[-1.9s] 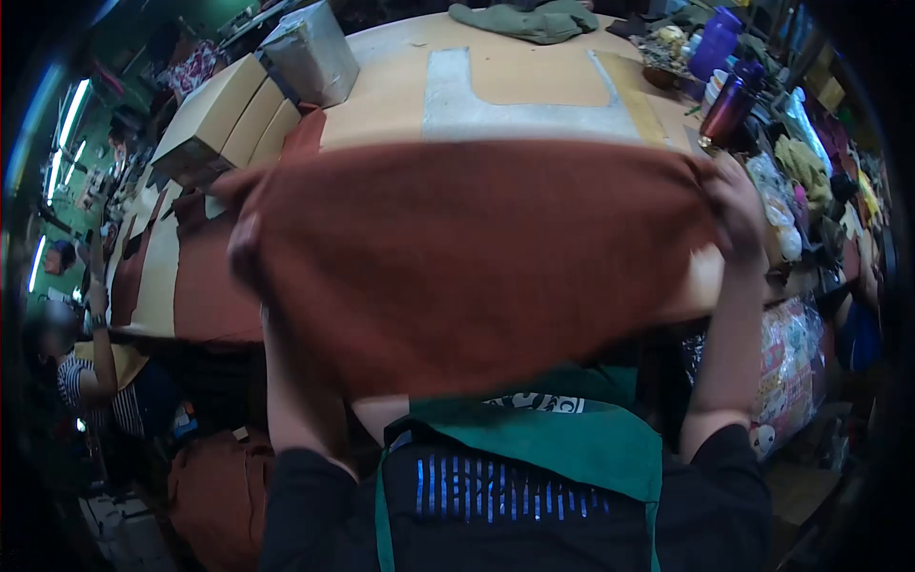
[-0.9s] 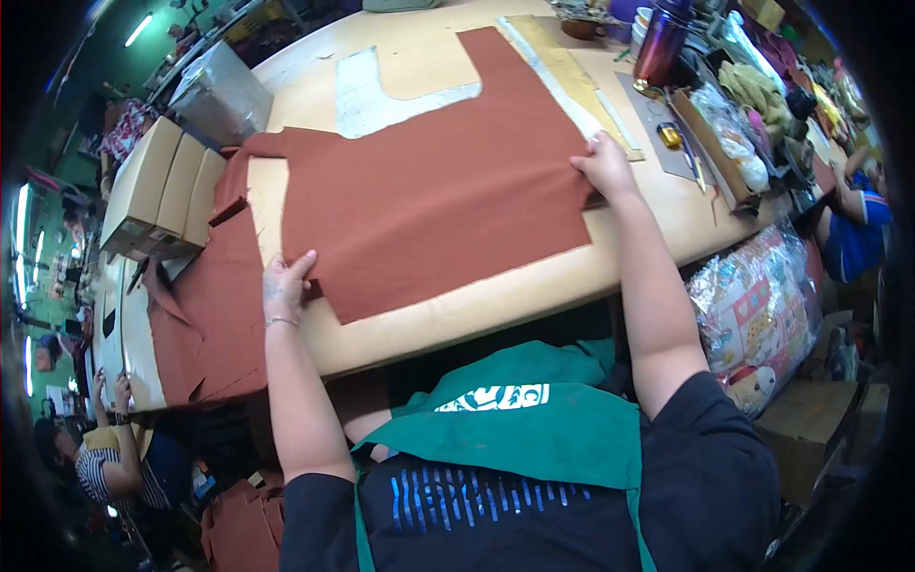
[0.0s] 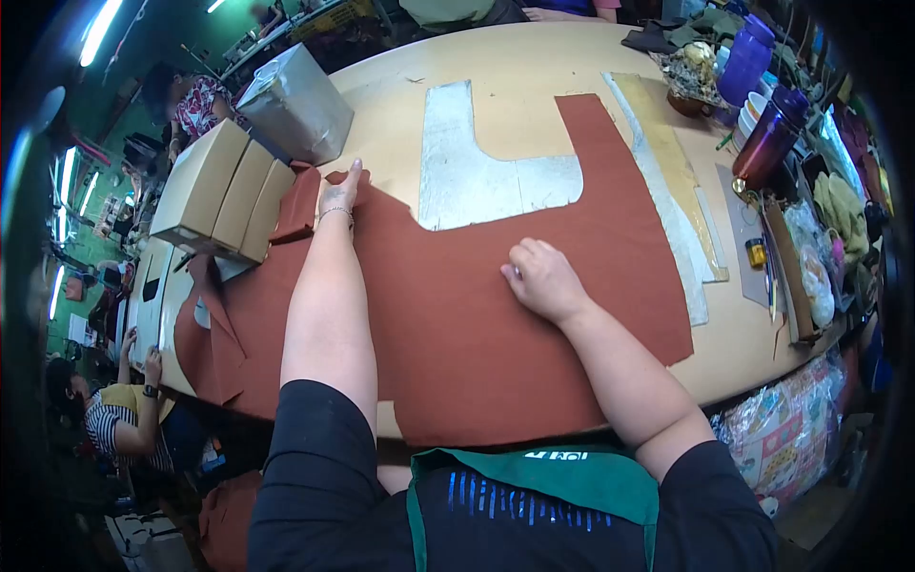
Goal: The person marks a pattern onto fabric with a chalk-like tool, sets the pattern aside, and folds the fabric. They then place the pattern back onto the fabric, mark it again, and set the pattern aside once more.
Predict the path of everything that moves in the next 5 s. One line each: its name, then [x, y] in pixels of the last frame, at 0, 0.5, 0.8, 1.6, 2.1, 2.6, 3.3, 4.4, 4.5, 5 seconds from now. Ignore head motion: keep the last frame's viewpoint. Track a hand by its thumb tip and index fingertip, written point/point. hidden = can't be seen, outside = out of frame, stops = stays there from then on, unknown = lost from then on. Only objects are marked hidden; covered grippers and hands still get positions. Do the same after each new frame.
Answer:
rust-red U-shaped fabric panel: [486, 315] [483, 317] [489, 314] [511, 334] [509, 316] [553, 322] [569, 324] [549, 286] [550, 280] [528, 339]
gray pattern template with yellow taped edge: [479, 189] [479, 189] [479, 189] [484, 189] [642, 196] [720, 132] [723, 148] [719, 119] [719, 116] [748, 131]
left hand: [361, 163]/[331, 186] [358, 154]/[330, 146] [440, 265]/[408, 229] [472, 371]/[444, 316] [500, 444]/[493, 379] [541, 425]/[538, 366] [630, 213]/[606, 191] [542, 235]/[530, 177] [575, 317]/[575, 257] [549, 366]/[553, 302]
right hand: [510, 269]/[518, 267] [510, 271]/[518, 269] [509, 271]/[518, 267] [697, 238]/[715, 247] [708, 216]/[698, 188] [775, 209]/[783, 193] [758, 221]/[761, 211] [737, 213]/[747, 208] [737, 213]/[747, 208] [784, 236]/[787, 231]

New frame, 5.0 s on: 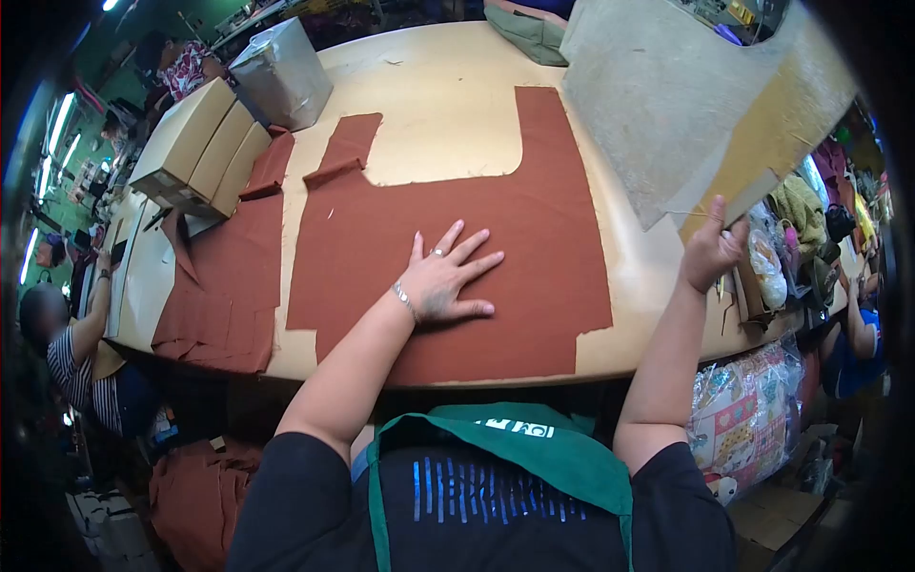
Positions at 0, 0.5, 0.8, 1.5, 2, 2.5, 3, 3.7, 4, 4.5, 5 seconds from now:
rust-red U-shaped fabric panel: [465, 272] [453, 280] [453, 280] [392, 271] [412, 361] stops
gray pattern template with yellow taped edge: [686, 107] [705, 160] [677, 209] [657, 231] [585, 264] [441, 268] [459, 268] [473, 263] [461, 258] stops
left hand: [488, 315]/[495, 255] [347, 141]/[339, 153] [369, 149]/[339, 131] [479, 328]/[475, 271] [365, 236]/[397, 231] [297, 233]/[297, 213] [299, 280]/[276, 247] [317, 292]/[298, 271] [323, 285]/[309, 267] [326, 292]/[318, 258] [324, 293]/[310, 263]
right hand: [721, 199]/[725, 196] [803, 318]/[815, 299] [794, 373]/[805, 348] [795, 388]/[792, 362] [777, 391]/[761, 359] [592, 274]/[616, 271] [598, 305]/[619, 283] [609, 267]/[627, 252] [608, 264]/[627, 250] stops

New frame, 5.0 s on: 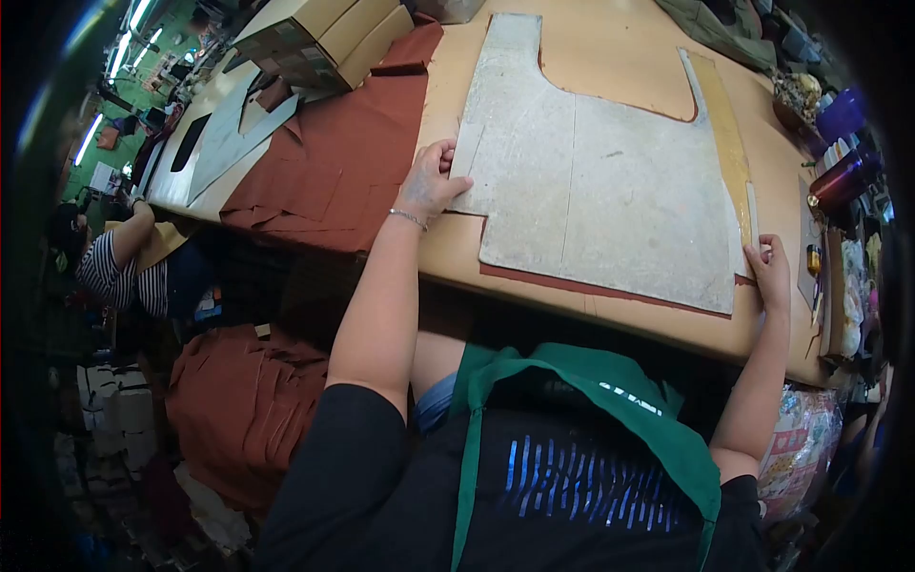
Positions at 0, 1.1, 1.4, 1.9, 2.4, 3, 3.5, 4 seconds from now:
small white chalk marker: hidden hidden hidden hidden [779, 309] [500, 217] [671, 245] [767, 272]
left hand: [468, 182]/[457, 147] [464, 188]/[452, 153] [464, 188]/[452, 153] [460, 184]/[448, 150] [446, 185]/[433, 153] [462, 191]/[438, 150] [454, 197]/[448, 160] [457, 196]/[453, 157]
right hand: [748, 246]/[756, 241] [748, 247]/[756, 244] [746, 249]/[759, 246] [748, 246]/[760, 245] [796, 298]/[790, 282] [496, 219]/[492, 221] [769, 250]/[772, 246] [755, 266]/[760, 260]

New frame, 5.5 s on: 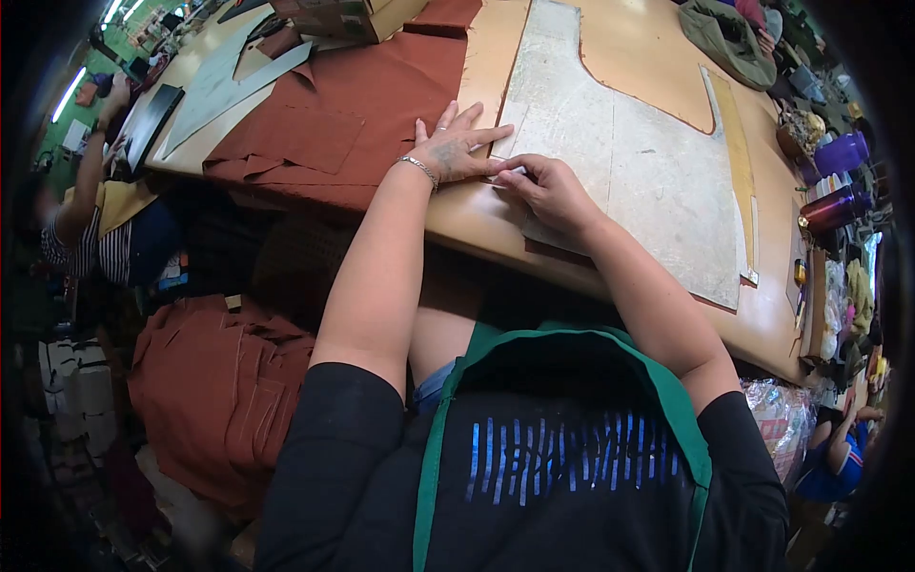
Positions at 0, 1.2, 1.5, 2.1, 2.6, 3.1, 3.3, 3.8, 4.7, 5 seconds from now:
small white chalk marker: [503, 177] [592, 245] [755, 315] [759, 281] [765, 296] [788, 301] [789, 288] [772, 250] [725, 173] [622, 77]
left hand: [508, 176]/[506, 132] [549, 221]/[546, 168] [546, 220]/[546, 168] [712, 324]/[730, 295] [714, 324]/[731, 296] [714, 324]/[729, 293] [734, 265]/[738, 246] [692, 158]/[687, 133] [572, 65]/[559, 49] [564, 63]/[558, 48]
right hand: [501, 176]/[499, 174] [579, 249]/[585, 249] [755, 306]/[750, 311] [758, 277]/[752, 281] [766, 290]/[757, 295] [788, 287]/[782, 296] [786, 278]/[782, 282] [739, 264]/[741, 251] [716, 170]/[716, 173] [618, 73]/[612, 74]

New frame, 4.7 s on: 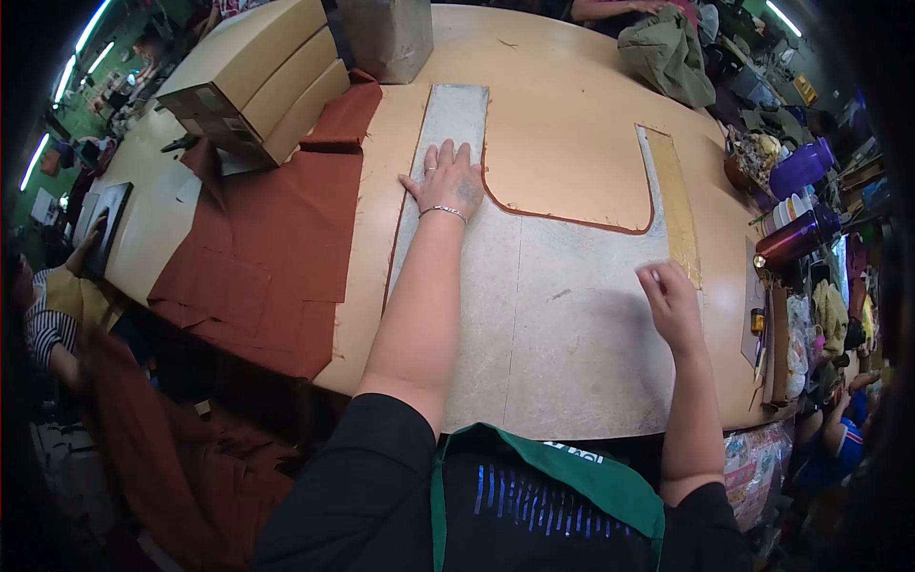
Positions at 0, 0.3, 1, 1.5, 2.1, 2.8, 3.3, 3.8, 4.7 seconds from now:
small white chalk marker: [655, 275] [530, 179] [500, 139] [390, 278] [372, 322] [423, 129] [456, 63] [512, 82] [563, 204]
left hand: [475, 168]/[462, 146] [466, 167]/[461, 145] [446, 379]/[433, 330] [418, 393]/[413, 367] [420, 391]/[416, 373] [475, 326]/[475, 281] [473, 312]/[474, 276] [477, 174]/[472, 146] [469, 175]/[465, 150]
right hand: [644, 274]/[645, 274] [524, 176]/[518, 175] [488, 138]/[490, 142] [377, 286]/[383, 289] [363, 337]/[374, 320] [409, 137]/[427, 138] [442, 63]/[445, 67] [502, 77]/[502, 82] [561, 206]/[561, 210]

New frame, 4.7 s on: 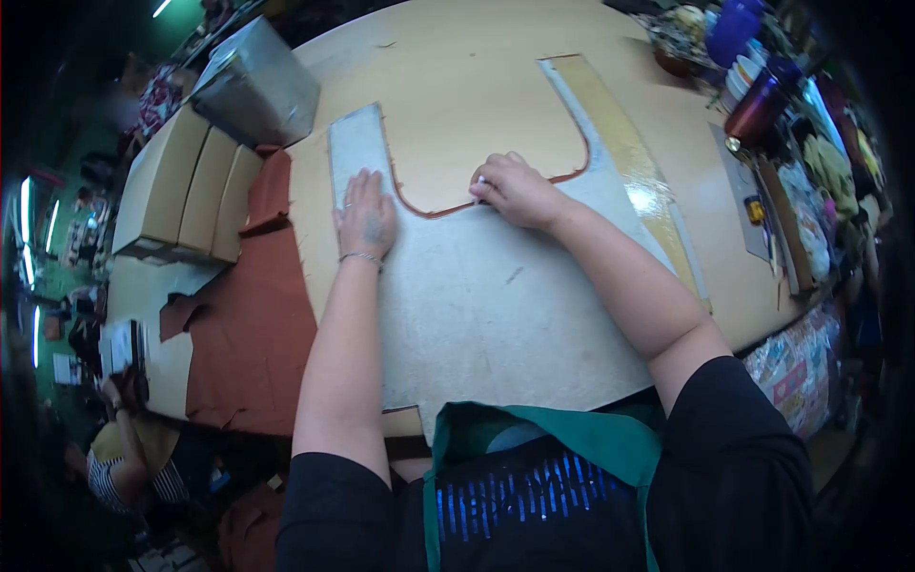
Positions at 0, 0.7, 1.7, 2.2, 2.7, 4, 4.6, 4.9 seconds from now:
rust-red U-shaped fabric panel: [443, 212] [443, 212] [443, 212] [443, 212] [443, 212] [387, 227] [375, 301] [253, 460]
gray pattern template with yellow taped edge: [515, 293] [515, 293] [515, 293] [515, 293] [515, 293] [570, 289] [588, 269] [591, 269]
small white chalk marker: [479, 186] [593, 137] [618, 50] [710, 208] [730, 288] hidden hidden hidden
left hand: [385, 199]/[374, 176] [614, 243]/[608, 200] [614, 240]/[605, 199] [595, 226]/[597, 195] [424, 323]/[385, 296] [400, 330]/[380, 331] [270, 360]/[273, 355] [184, 571]/[179, 562]
right hand: [476, 190]/[481, 192] [587, 140]/[591, 143] [608, 49]/[613, 52] [713, 181]/[705, 181] [732, 268]/[719, 274] [713, 268]/[735, 257] [729, 251]/[740, 254] [727, 247]/[738, 255]

